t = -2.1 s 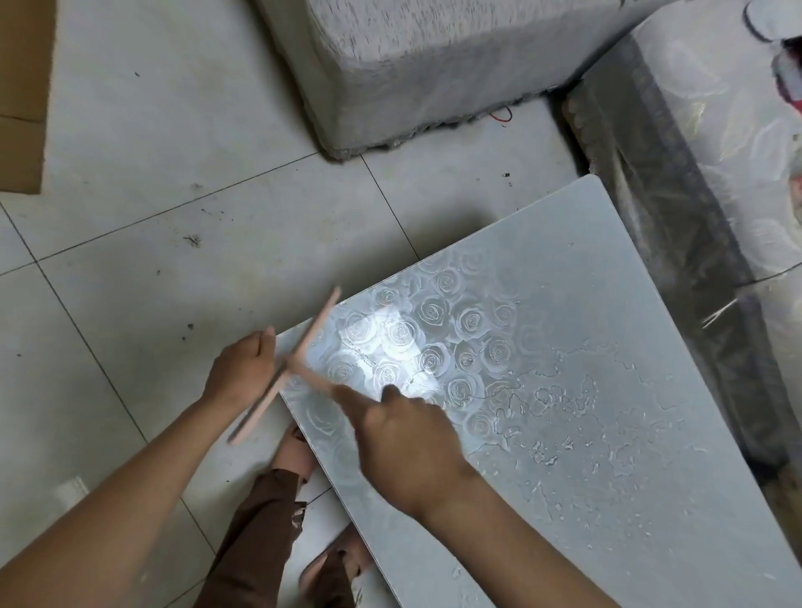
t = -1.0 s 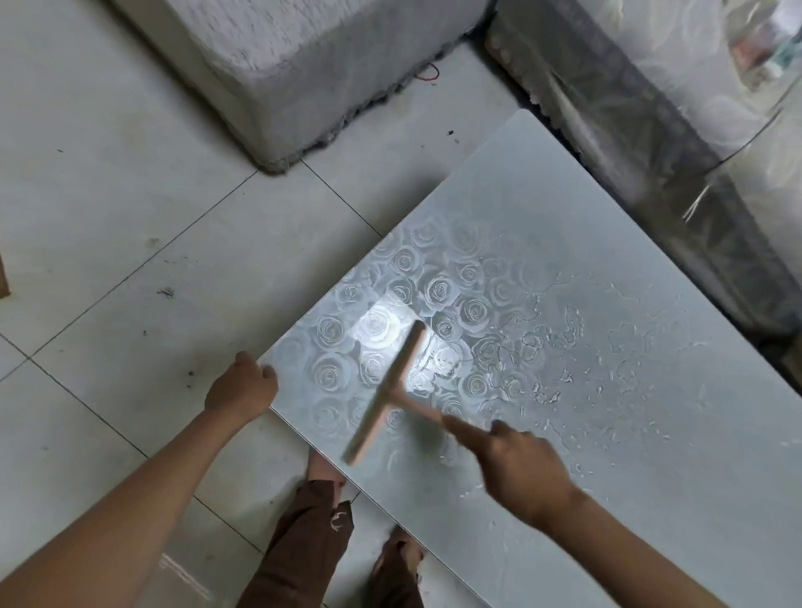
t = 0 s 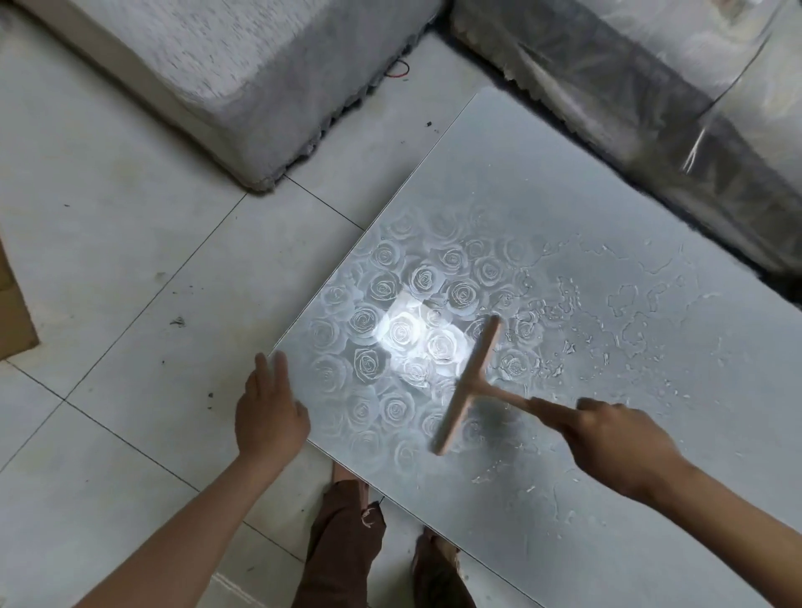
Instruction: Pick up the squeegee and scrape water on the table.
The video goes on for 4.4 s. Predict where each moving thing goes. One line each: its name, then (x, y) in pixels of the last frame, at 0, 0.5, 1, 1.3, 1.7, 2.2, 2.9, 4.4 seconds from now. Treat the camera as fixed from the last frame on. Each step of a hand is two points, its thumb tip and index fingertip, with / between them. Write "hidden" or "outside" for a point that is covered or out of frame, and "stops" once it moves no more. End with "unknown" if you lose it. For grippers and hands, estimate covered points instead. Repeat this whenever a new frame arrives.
pink squeegee: (474, 386) (428, 425) (446, 454) (477, 457) (347, 431) (346, 384) (310, 362) (487, 438)
left hand: (294, 399)/(274, 352) (339, 442)/(333, 394) (360, 469)/(351, 423) (348, 471)/(340, 427) (306, 458)/(309, 416) (333, 397)/(333, 375) (297, 375)/(301, 359) (481, 454)/(462, 423)
right hand: (552, 413)/(517, 381) (508, 454)/(468, 420) (525, 468)/(477, 439) (559, 474)/(512, 447) (432, 468)/(397, 429) (416, 445)/(395, 413) (368, 412)/(354, 393) (583, 470)/(549, 450)

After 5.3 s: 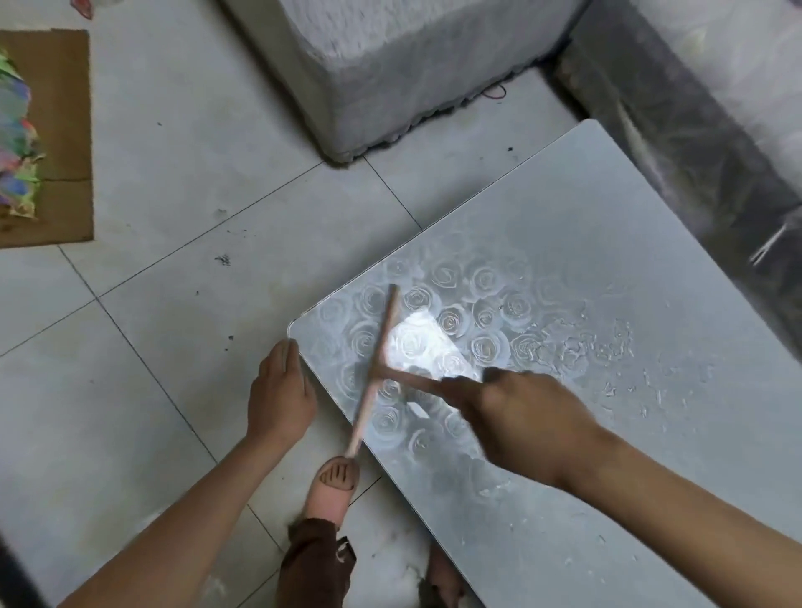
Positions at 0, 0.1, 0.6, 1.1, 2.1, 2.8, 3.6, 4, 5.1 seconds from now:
pink squeegee: (381, 371) (326, 337) (501, 387) (523, 348) (701, 409) (700, 365) (758, 292) (743, 297) (672, 156)
left hand: (297, 381)/(289, 343) (291, 373)/(280, 335) (317, 356)/(331, 316) (396, 358)/(410, 324) (506, 371)/(506, 338) (507, 352)/(504, 350) (571, 280)/(582, 258) (575, 278)/(577, 261) (548, 223)/(538, 215)
right hand: (470, 399)/(418, 357) (407, 365)/(366, 332) (571, 428)/(568, 423) (583, 400)/(578, 388) (727, 461)/(699, 426) (732, 409)/(709, 411) (786, 324)/(766, 321) (744, 331)/(733, 334) (696, 170)/(677, 179)

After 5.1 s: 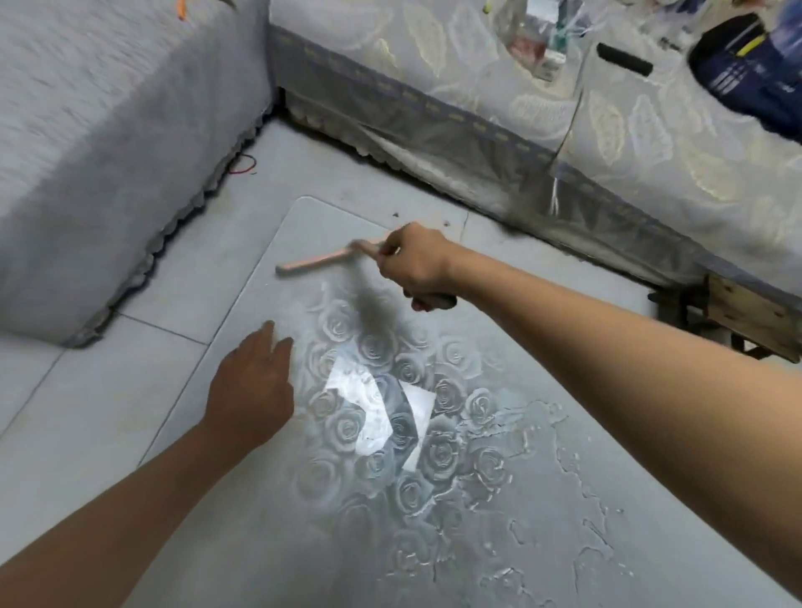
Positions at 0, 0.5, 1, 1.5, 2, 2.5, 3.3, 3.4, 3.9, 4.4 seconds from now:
pink squeegee: (360, 247) (331, 289) (397, 404) (297, 321) (423, 379) (530, 393) (617, 336) (610, 340) (621, 359) (622, 339)
left hand: (276, 385)/(276, 360) (223, 401)/(200, 363) (213, 415)/(196, 375) (213, 441)/(201, 384) (292, 448)/(287, 390) (354, 435)/(361, 385) (416, 405)/(426, 367) stops
right hand: (390, 254)/(384, 264) (362, 291)/(375, 313) (465, 423)/(401, 401) (348, 355)/(306, 322) (479, 404)/(427, 369) (578, 424)/(548, 420) (646, 348)/(627, 354) (635, 355)/(617, 357) (656, 393)/(625, 386) (650, 358)/(627, 354)

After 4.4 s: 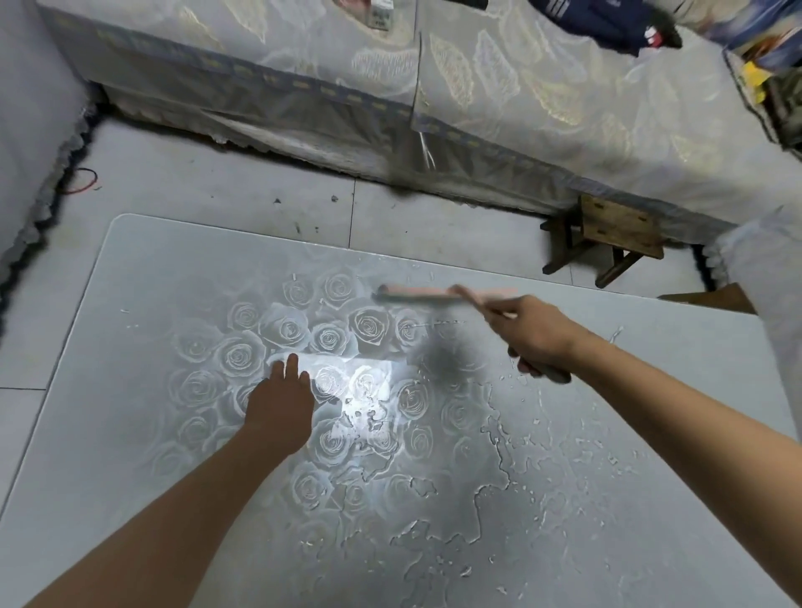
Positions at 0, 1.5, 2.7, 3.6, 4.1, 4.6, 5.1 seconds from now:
pink squeegee: (460, 292) (35, 324) (196, 430) (368, 416) (464, 481) (533, 518) (584, 550)
left hand: (298, 402)/(305, 362) (115, 501)/(102, 457) (103, 546)/outside (278, 592)/(233, 528) outside/(299, 582) outside/(355, 582) outside/(380, 582)
right hand: (482, 305)/(470, 304) (112, 339)/(140, 320) (237, 401)/(251, 389) (375, 405)/(434, 403) (501, 496)/(514, 473) (587, 548)/(588, 534) (642, 593)/(643, 594)

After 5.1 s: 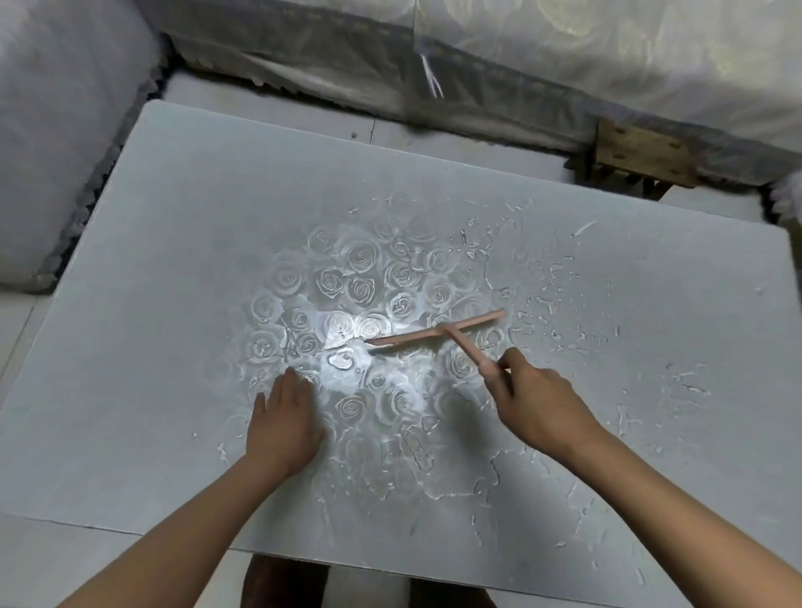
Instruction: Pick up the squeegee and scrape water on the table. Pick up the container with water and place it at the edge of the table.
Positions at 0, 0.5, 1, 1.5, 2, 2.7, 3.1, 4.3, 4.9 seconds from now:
pink squeegee: (447, 328) (445, 370) (190, 565) outside hidden outside outside outside (342, 598)
left hand: (324, 417)/(307, 377) (355, 464)/(316, 420) outside/(175, 597) outside outside outside outside outside unknown
right hand: (487, 359)/(499, 374) (525, 413)/(532, 402) (312, 582)/(358, 556) outside unknown

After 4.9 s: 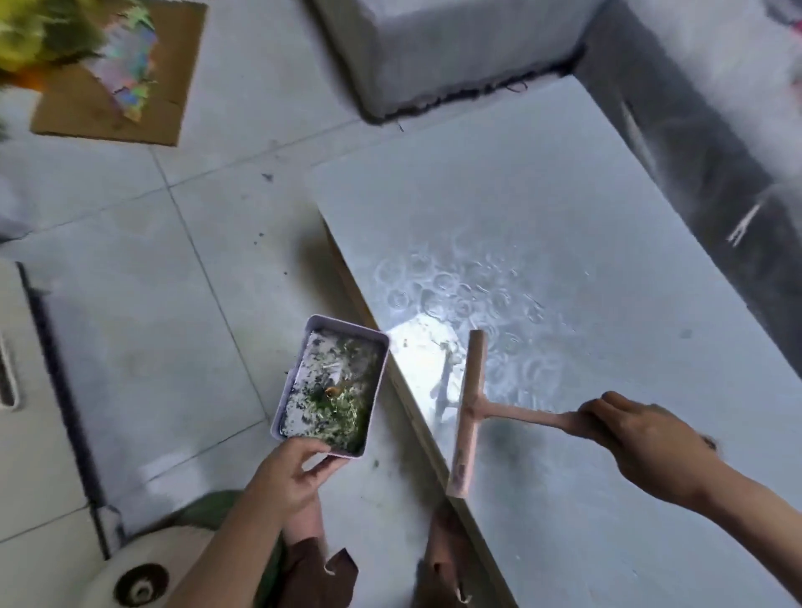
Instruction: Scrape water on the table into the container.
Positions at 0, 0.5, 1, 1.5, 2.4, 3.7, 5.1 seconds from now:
pink squeegee: (477, 409) (550, 371) (503, 368) (492, 355) (465, 344) (424, 356) (509, 313)
lilac rectangular container with water and scraps: (247, 420) (375, 410) (381, 393) (379, 391) (374, 386) (373, 386) (364, 372)
right hand: (585, 417)/(574, 414) (654, 377)/(636, 364) (593, 357)/(574, 349) (578, 341)/(560, 332) (547, 316)/(529, 309) (507, 327)/(482, 321) (606, 331)/(579, 307)

